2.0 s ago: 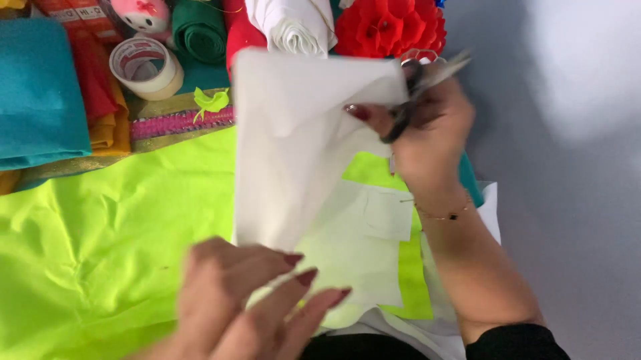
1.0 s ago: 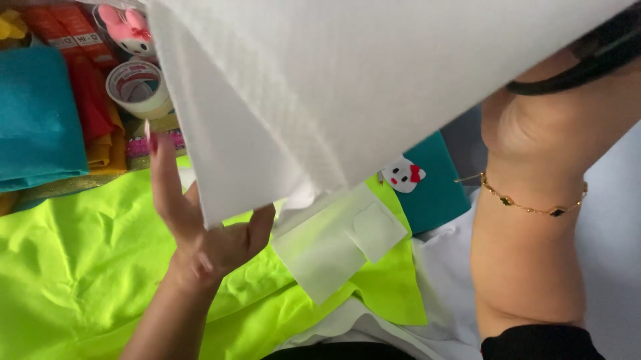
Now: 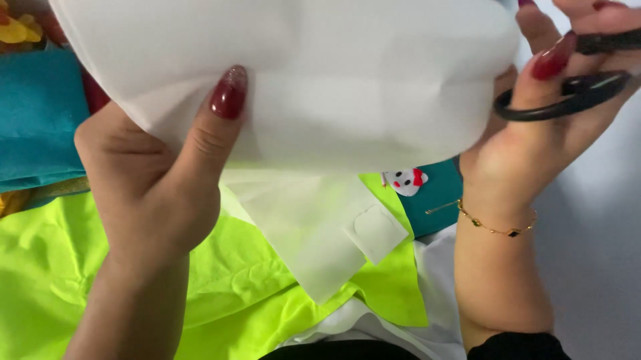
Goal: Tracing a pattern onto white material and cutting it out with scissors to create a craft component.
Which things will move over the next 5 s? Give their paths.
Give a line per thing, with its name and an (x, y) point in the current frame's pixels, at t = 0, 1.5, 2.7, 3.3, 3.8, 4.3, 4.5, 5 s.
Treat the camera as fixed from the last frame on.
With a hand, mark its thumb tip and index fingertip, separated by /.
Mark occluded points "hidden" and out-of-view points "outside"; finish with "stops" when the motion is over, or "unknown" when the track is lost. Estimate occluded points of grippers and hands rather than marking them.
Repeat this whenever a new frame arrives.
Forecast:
black-handled scissors: (601, 68) (544, 26) (547, 181) (360, 299) (351, 305) (344, 304) (341, 305) (339, 302)
large white sheet: (306, 100) (334, 130) (364, 189) stops
small white square: (377, 232) (377, 232) (377, 232) (377, 232) (279, 255) (276, 265) stops
left hand: (237, 92)/(238, 97) (279, 198)/(275, 191) (256, 258)/(252, 214) (285, 294)/(263, 277) (277, 289)/(278, 279) (297, 286)/(301, 263) (307, 285)/(302, 262) (307, 287)/(297, 261)
right hand: (524, 62)/(567, 39) (465, 14)/outside (518, 177)/(524, 172) (359, 309)/(357, 330) (344, 313)/(350, 339) (337, 314)/(341, 333) (333, 313)/(335, 335) (333, 303)/(342, 339)

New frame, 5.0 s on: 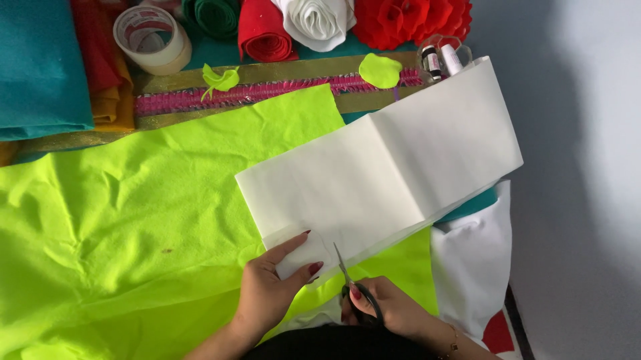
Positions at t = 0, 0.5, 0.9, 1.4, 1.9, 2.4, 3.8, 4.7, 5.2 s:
black-handled scissors: (351, 285) (350, 288) (348, 285) (349, 284) (347, 281) (348, 280) (340, 267) (301, 162) (286, 151)
small white square: (298, 250) (297, 251) (298, 253) (299, 255) (299, 257) (302, 261) (300, 264) (292, 261) (286, 263)
left hand: (318, 268)/(307, 238) (318, 271)/(307, 239) (319, 275)/(309, 244) (321, 277)/(310, 245) (322, 277)/(311, 246) (324, 282)/(313, 249) (322, 287)/(311, 253) (302, 272)/(301, 257) (294, 274)/(296, 263)
right hand: (345, 286)/(351, 322) (343, 293)/(352, 324) (341, 289)/(348, 321) (341, 286)/(347, 320) (341, 284)/(348, 317) (342, 280)/(351, 316) (337, 266)/(343, 296) (302, 181)/(310, 145) (295, 172)/(302, 141)

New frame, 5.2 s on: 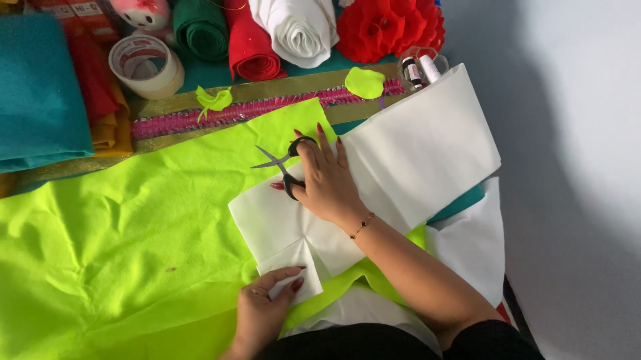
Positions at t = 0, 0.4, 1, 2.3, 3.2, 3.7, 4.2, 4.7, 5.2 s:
black-handled scissors: (283, 164) (283, 162) (320, 164) (314, 154) (187, 174) (187, 167) stops
large white sheet: (379, 180) (379, 181) (387, 181) (399, 188) (399, 188) (399, 188) (389, 190) (412, 184) (387, 201)
small white square: (290, 273) (293, 284) (263, 261) (293, 272) (339, 288) (220, 222) (183, 213) (188, 210) (192, 209)
left hand: (298, 283)/(300, 272) (297, 297)/(299, 285) (273, 268)/(272, 254) (301, 277)/(304, 263) (334, 308)/(347, 302) (254, 245)/(207, 208) (217, 232)/(164, 202) (218, 230)/(170, 198) (218, 230)/(175, 198)
right hand: (293, 183)/(298, 154) (292, 182)/(298, 153) (309, 181)/(304, 163) (323, 174)/(324, 150) (210, 179)/(191, 180) (446, 101)/(501, 72) (485, 155)/(488, 152) (524, 158)/(516, 146) (476, 173)/(473, 169)

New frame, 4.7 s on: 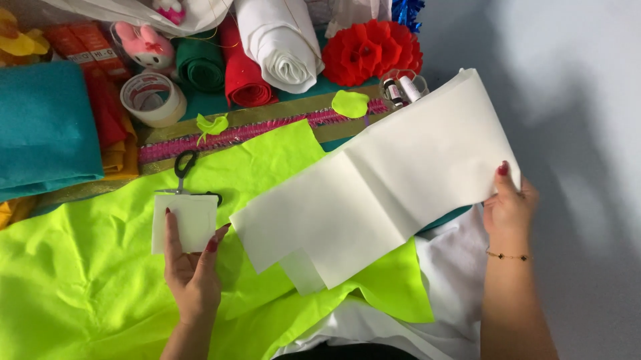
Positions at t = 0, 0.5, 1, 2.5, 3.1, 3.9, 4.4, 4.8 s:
large white sheet: (376, 188) (358, 206) (352, 206) (505, 176) (341, 218) (360, 217) (356, 236) (330, 244)
small white square: (184, 224) (189, 223) (192, 222) (211, 214) (213, 223) (256, 218) (290, 210) (270, 196)
left hand: (212, 242)/(169, 214) (212, 242)/(173, 213) (212, 242)/(179, 213) (241, 237)/(195, 203) (227, 254)/(194, 218) (274, 254)/(236, 211) (330, 262)/(279, 201) (315, 248)/(258, 200)
right hand: (501, 165)/(495, 154) (457, 182)/(457, 179) (406, 202)/(449, 161) (480, 279)/(517, 315) (335, 269)/(329, 237) (363, 235)/(373, 194) (367, 236)/(361, 222) (403, 185)/(421, 163)

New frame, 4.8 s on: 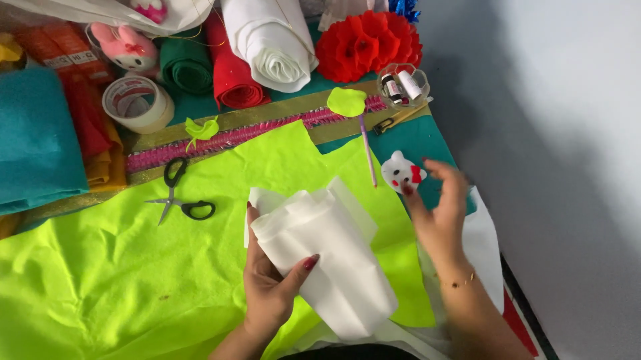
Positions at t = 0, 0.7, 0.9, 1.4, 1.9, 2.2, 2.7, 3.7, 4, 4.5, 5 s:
black-handled scissors: (175, 199) (175, 199) (175, 199) (175, 199) (175, 199) (175, 199) (175, 199) (177, 201) (189, 201) (189, 204) (394, 141)
large white sheet: (325, 260) (305, 258) (311, 265) (429, 170) (421, 166) (418, 170) (426, 165) stops
small white square: (262, 207) (225, 201) (240, 205) (229, 215) (241, 215) (277, 230) (276, 225) (201, 285) (214, 285) (227, 312) (330, 191)
felt Hello Kitty face: (403, 172) (403, 172) (403, 172) (403, 172) (403, 172) (403, 172) (322, 232) (318, 202) stops
left hand: (311, 261)/(250, 211) (296, 268)/(211, 212) (303, 267)/(219, 211) (268, 239)/(211, 204) (271, 240)/(228, 204) (283, 242)/(282, 226) (287, 241)/(276, 215) (197, 266)/(210, 263) (218, 263)/(221, 263) (218, 277)/(239, 291) (325, 211)/(323, 185)
right hand: (403, 190)/(422, 166) (385, 227)/(330, 178) (334, 276)/(326, 231) (439, 149)/(458, 164) (445, 142)/(462, 125) (399, 159)/(407, 125) (334, 226)/(333, 195) (205, 207)/(185, 186) (212, 204)/(209, 190) (222, 198)/(226, 208) (373, 153)/(386, 140)

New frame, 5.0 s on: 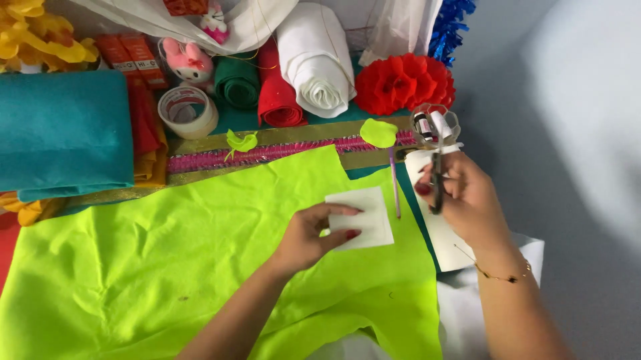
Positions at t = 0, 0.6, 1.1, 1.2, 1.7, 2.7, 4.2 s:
black-handled scissors: (437, 180) (415, 182) (413, 185) (405, 185) (422, 181) (413, 178) (374, 206)
small white square: (360, 217) (367, 208) (361, 182) (359, 185) (364, 192) (361, 165) (343, 178)
left hand: (353, 236)/(354, 210) (356, 210)/(367, 182) (358, 187)/(365, 188) (354, 179)/(359, 177) (353, 188)/(346, 145) (357, 193)/(352, 162) (357, 198)/(354, 178)
right hand: (409, 187)/(421, 176) (389, 201)/(405, 179) (382, 193)/(406, 182) (376, 198)/(398, 184) (390, 194)/(406, 183) (385, 193)/(397, 186) (368, 220)/(356, 237)

